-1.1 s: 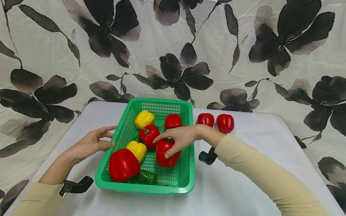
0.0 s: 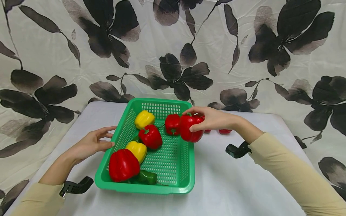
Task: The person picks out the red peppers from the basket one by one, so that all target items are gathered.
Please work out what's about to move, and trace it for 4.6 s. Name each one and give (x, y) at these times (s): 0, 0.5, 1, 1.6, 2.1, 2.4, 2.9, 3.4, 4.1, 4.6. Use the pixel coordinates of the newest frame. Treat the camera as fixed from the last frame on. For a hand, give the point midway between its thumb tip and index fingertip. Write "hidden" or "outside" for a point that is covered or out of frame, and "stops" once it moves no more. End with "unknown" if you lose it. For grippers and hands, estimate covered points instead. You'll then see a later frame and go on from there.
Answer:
red bell pepper: (191, 128) (203, 125) (209, 125) (208, 134) (207, 141) stops
right hand: (182, 122) (195, 118) (202, 120) (201, 128) (200, 135) (199, 136) (199, 136) (199, 137) (203, 137) (204, 135)

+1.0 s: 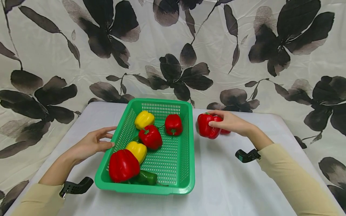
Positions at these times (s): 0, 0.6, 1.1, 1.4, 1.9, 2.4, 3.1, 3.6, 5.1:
red bell pepper: (209, 125) (208, 134) (207, 141) stops
right hand: (202, 120) (201, 128) (200, 135) (199, 136) (199, 136) (199, 137) (203, 137) (204, 135) (205, 127)

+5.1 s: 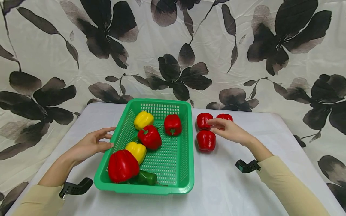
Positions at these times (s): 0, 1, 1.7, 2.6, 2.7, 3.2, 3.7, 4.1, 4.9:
right hand: (204, 127) (177, 122) (155, 132) (129, 145) (127, 146) (120, 151) (115, 154) (114, 157) (119, 153)

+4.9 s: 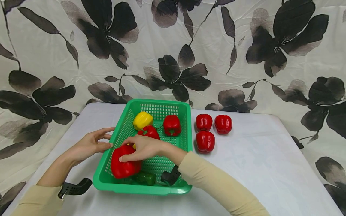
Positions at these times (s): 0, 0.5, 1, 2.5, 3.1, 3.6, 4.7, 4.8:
large red bell pepper: (126, 161) (131, 155) (142, 146) (189, 127) (205, 126) (217, 129) (228, 138) (228, 140)
right hand: (118, 153) (125, 145) (137, 139) (184, 122) (202, 123) (213, 126) (225, 134) (225, 135)

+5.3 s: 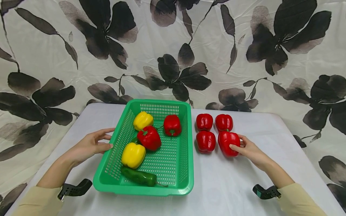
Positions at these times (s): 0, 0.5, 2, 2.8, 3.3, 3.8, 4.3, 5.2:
right hand: (226, 140) (224, 143) (226, 141) (226, 140) (228, 138) (233, 128) (226, 122) (201, 114)

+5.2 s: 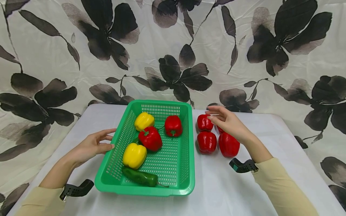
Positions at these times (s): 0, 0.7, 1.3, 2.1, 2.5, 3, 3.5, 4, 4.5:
right hand: (203, 114) (184, 109) (165, 112) (150, 120) (147, 122) (144, 128) (145, 131) stops

